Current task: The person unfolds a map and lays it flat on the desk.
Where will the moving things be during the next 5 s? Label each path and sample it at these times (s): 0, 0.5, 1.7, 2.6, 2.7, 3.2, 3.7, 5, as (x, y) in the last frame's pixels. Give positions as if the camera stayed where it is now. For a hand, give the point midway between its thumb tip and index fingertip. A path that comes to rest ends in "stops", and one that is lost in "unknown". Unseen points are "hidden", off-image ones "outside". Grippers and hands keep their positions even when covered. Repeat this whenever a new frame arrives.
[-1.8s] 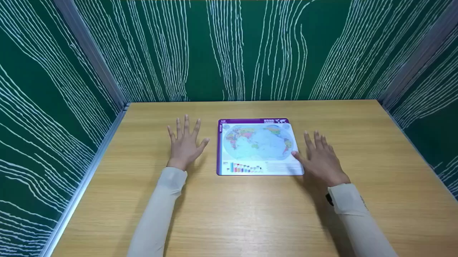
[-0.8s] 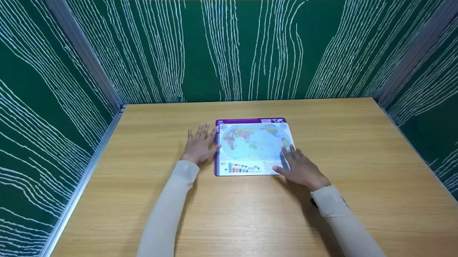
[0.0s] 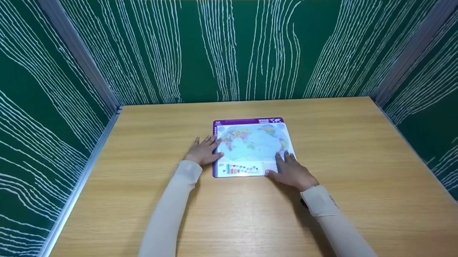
right hand: (280, 161) (280, 161) (282, 157) (283, 153) (283, 153) (282, 151) (282, 151) (278, 146)

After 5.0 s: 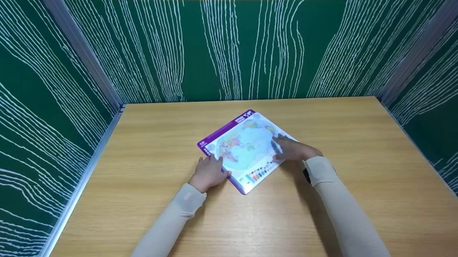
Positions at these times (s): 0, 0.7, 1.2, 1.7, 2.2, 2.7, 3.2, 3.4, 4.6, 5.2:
left hand: (235, 163) (225, 139) (221, 137) (222, 141) (222, 143) unknown
right hand: (281, 146) (265, 156) (257, 167) (253, 172) (253, 172) (254, 172) (257, 171) (256, 171) (265, 166) (272, 163)

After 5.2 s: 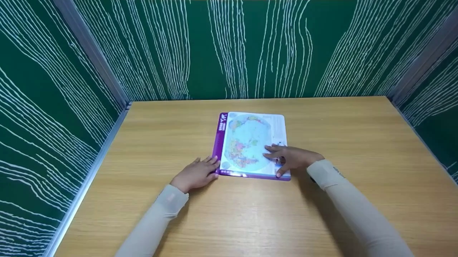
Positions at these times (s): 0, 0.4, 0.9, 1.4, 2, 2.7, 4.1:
left hand: (229, 167) (232, 170) (231, 169) (232, 161) (233, 156) (238, 156) (238, 156)
right hand: (277, 163) (280, 162) (280, 162) (281, 162) (283, 161) (286, 159) unknown

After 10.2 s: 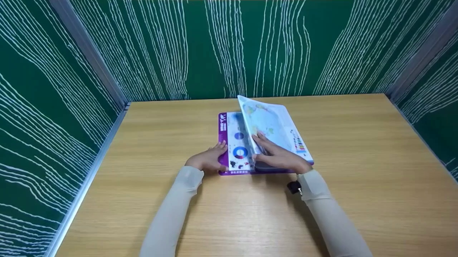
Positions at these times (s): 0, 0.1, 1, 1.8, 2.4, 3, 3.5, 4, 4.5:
purple-edged folding world map: (260, 138) (261, 138) (264, 136) (268, 135) (267, 134) (266, 132) stops
left hand: (237, 155) (237, 155) (237, 156) (236, 156) (230, 155) (223, 154) (217, 153) (211, 152) unknown

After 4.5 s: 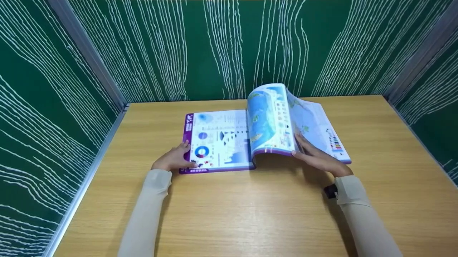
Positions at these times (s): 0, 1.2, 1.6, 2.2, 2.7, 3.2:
right hand: (304, 141) (309, 147) (309, 149) (309, 155) unknown

